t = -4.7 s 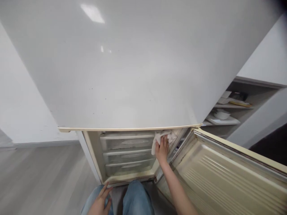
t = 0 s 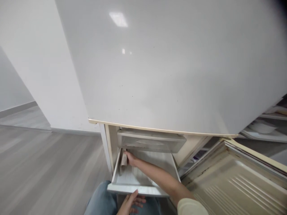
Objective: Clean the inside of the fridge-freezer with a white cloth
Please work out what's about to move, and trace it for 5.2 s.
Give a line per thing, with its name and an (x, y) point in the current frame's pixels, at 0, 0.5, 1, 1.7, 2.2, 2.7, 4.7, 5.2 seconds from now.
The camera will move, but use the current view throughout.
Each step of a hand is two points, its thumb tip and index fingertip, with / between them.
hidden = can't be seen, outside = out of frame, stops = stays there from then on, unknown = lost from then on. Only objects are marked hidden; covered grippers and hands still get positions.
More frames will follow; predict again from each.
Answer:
white cloth: hidden (121, 158) (118, 171) (165, 157) (166, 164) (166, 172) hidden hidden

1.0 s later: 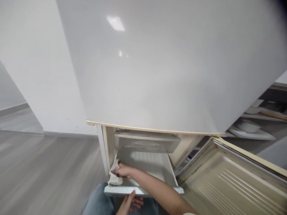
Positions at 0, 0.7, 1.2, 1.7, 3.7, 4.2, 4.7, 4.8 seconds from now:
white cloth: (115, 174) (162, 158) (162, 165) (163, 172) hidden hidden (141, 156) (138, 160)
right hand: (112, 174)/(112, 171) (161, 166)/(156, 164) unknown

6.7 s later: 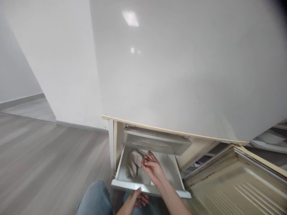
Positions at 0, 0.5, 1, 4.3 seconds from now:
white cloth: (134, 163) (134, 163) (134, 163) (144, 169)
right hand: (146, 164)/(148, 153) (152, 175)/(156, 154) (141, 169)/(140, 159) (145, 181)/(136, 172)

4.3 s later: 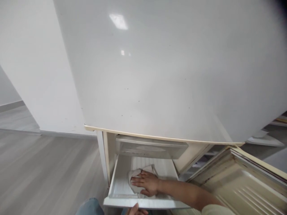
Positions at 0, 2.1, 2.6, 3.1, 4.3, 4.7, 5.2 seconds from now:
white cloth: (141, 179) (136, 198) (181, 191) (167, 204) outside outside outside
translucent freezer drawer: hidden (145, 181) (142, 182) (143, 181) (140, 176) (139, 177) (141, 174)
cream freezer door: (242, 188) (242, 188) (242, 188) (242, 188) outside outside outside
right hand: (142, 193)/(132, 183) (126, 192)/(128, 201) (182, 182)/(177, 184) (150, 208)/(152, 191) outside outside outside

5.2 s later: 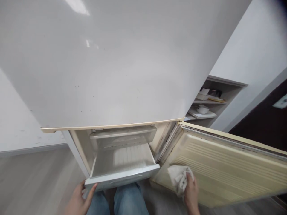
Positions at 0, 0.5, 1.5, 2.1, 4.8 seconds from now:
white cloth: (180, 178) (150, 167) (124, 157) (143, 155) (135, 158)
translucent freezer drawer: (122, 165) (123, 162) (124, 157) (124, 154) (124, 154)
left hand: (94, 185)/(88, 181) (98, 174)/(88, 171) (91, 166)/(92, 160) (93, 171)/(93, 158) unknown
right hand: (185, 172)/(183, 172) (153, 161)/(154, 158) (117, 164)/(116, 153) (139, 163)/(135, 157) (136, 164)/(132, 159)

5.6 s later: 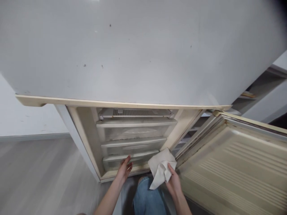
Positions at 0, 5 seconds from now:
white cloth: (161, 167) (156, 157)
translucent freezer drawer: (131, 161) (132, 169)
left hand: (130, 156)/(129, 158) (136, 179)/(135, 182)
right hand: (166, 163)/(164, 162) (157, 163)/(154, 161)

